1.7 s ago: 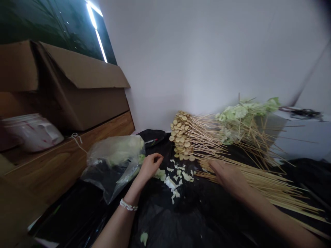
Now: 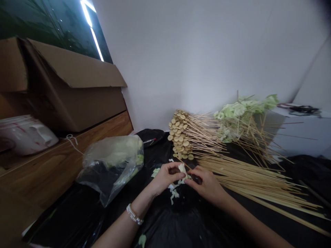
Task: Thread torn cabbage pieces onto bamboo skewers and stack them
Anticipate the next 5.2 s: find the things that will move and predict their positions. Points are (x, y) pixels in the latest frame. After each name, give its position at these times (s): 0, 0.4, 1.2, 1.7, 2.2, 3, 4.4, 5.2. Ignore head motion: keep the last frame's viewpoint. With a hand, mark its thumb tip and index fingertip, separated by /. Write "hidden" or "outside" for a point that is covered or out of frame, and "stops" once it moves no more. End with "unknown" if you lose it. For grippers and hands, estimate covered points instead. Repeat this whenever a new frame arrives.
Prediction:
bamboo skewer: (212, 183) (213, 184) (213, 184) (217, 185) (218, 186) (213, 186) (216, 187) (216, 186)
pale cabbage leaf piece: (183, 170) (185, 173) (186, 176) (188, 172) (187, 173) (184, 172) (183, 173) (176, 167)
left hand: (186, 177)/(186, 167) (185, 176)/(186, 166) (186, 177)/(188, 168) (187, 175)/(186, 163) (184, 170)/(182, 167) (182, 167)/(181, 163) (179, 180)/(186, 168) (181, 167)/(182, 163)
right hand: (185, 180)/(186, 178) (189, 177)/(190, 182) (189, 178)/(189, 180) (193, 175)/(195, 181) (194, 175)/(193, 179) (192, 178)/(188, 178) (194, 175)/(191, 176) (191, 177)/(190, 176)

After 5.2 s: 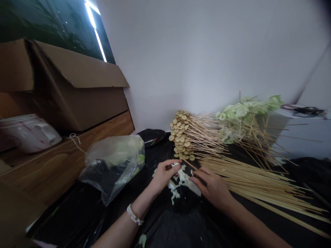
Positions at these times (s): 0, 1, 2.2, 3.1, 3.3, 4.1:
bamboo skewer: (217, 187) (217, 188) (224, 184) (215, 189) stops
pale cabbage leaf piece: (177, 167) (180, 169) (180, 164) (175, 157) (175, 157) (181, 160)
left hand: (183, 167)/(183, 164) (186, 171)/(184, 166) (178, 165)/(178, 163) (176, 161)/(175, 157) (176, 162)/(175, 157) (179, 167)/(181, 160)
right hand: (192, 178)/(191, 177) (192, 179)/(191, 177) (200, 175)/(194, 166) (200, 183)/(187, 168) (201, 184)/(187, 168) (199, 185)/(187, 171)

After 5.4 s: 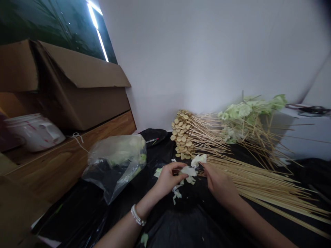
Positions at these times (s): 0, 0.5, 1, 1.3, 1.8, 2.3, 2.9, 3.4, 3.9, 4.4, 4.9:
bamboo skewer: (228, 185) (219, 190) (219, 191) (219, 191) (219, 191) (226, 184) (224, 186) (219, 190) stops
pale cabbage leaf piece: (199, 161) (193, 168) (192, 169) (192, 169) (193, 168) (200, 160) (198, 161) (193, 167) stops
thin torn cabbage piece: (188, 171) (176, 159) (178, 161) (182, 164) (186, 167) (193, 161) (192, 162) (187, 168) stops
small pale cabbage piece: hidden hidden hidden hidden hidden (182, 173) (173, 159) (176, 157) (179, 160) (182, 161) (182, 161)
left hand: (188, 176)/(187, 167) (174, 157)/(176, 156) (178, 161)/(179, 159) (182, 164)/(183, 162) (184, 166)/(186, 165) (185, 186)/(195, 178) (173, 157)/(172, 159) (175, 159)/(175, 157) (181, 164)/(179, 159) (173, 157)/(177, 157) (160, 170)/(166, 165)
right hand: (208, 172)/(199, 163) (203, 178)/(194, 171) (203, 179)/(193, 172) (203, 180)/(192, 173) (202, 179)/(191, 170) (206, 173)/(198, 164) (206, 175)/(196, 166) (202, 180)/(192, 172) stops

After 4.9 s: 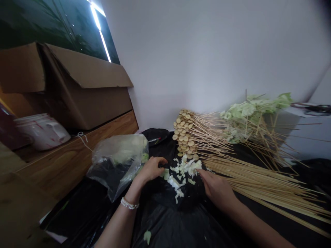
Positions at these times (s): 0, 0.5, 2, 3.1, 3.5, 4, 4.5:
bamboo skewer: (221, 188) (221, 188) (219, 191) (223, 193) (222, 191) (213, 179) (214, 181)
pale cabbage leaf piece: (196, 166) (196, 166) (195, 167) (194, 169) (194, 168) (182, 157) (182, 157)
thin torn cabbage piece: (191, 167) (191, 167) (189, 169) (191, 171) (190, 170) (178, 158) (178, 158)
small pale cabbage piece: (184, 161) (184, 160) (184, 166) (188, 167) (187, 166) (175, 154) (176, 154)
light green cabbage piece: (165, 174) (165, 160) (180, 159) (185, 164) (185, 163) (173, 152) (174, 151)
left hand: (162, 170)/(168, 165) (163, 156)/(161, 156) (180, 164)/(177, 161) (182, 166)/(184, 164) (181, 166)/(182, 163) (170, 155)/(164, 150) (171, 156)/(170, 157)

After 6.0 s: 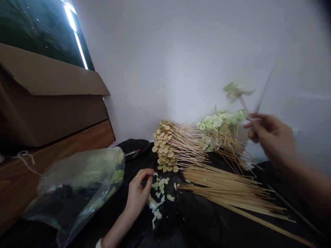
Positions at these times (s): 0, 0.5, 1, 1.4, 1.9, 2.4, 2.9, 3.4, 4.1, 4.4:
bamboo skewer: (260, 132) (252, 123) hidden hidden hidden hidden hidden hidden hidden hidden
bamboo skewer: hidden hidden hidden hidden hidden (222, 187) (195, 190) (201, 193) (198, 198) (188, 197)
pale cabbage leaf piece: (239, 94) (245, 106) hidden hidden hidden hidden hidden hidden hidden hidden
thin torn cabbage piece: (236, 94) (244, 105) hidden hidden hidden hidden hidden hidden hidden hidden
light green cabbage piece: (231, 88) (244, 102) hidden hidden hidden hidden hidden hidden hidden hidden
white cabbage piece: (153, 203) (153, 203) (153, 203) (153, 203) (153, 203) (153, 203) (152, 204) (154, 185) (162, 187) (168, 197)
left hand: (151, 176)/(155, 175) (151, 177)/(154, 177) (150, 176)/(152, 176) (150, 176)/(153, 174) (147, 174)/(150, 172) (148, 175)/(151, 172) (156, 204)/(159, 193) (155, 183)/(155, 181) (159, 181)/(163, 179) (167, 192)/(170, 183)
right hand: (248, 123)/(246, 118) (246, 116)/(249, 117) unknown

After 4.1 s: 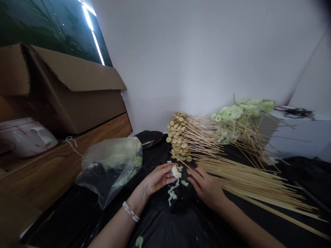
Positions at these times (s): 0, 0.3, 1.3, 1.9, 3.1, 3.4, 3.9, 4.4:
bamboo skewer: (211, 185) (201, 182) (210, 189) (204, 186) (210, 189) (204, 186) stops
white cabbage piece: (176, 172) (181, 181) (184, 177) (184, 177) (177, 169) (180, 172) (182, 176) (182, 178)
left hand: (173, 166)/(177, 165) (182, 175)/(183, 169) (183, 175)/(182, 166) (188, 185)/(186, 174) (181, 178)/(180, 168) (182, 181)/(183, 168) (184, 185)/(187, 173) (186, 185)/(189, 174)
right hand: (190, 178)/(186, 171) (183, 190)/(181, 173) (187, 179)/(187, 176) (186, 183)/(187, 180) (187, 182)/(189, 180) (184, 187)/(185, 180) (184, 187)/(186, 186) (184, 187)/(185, 185)

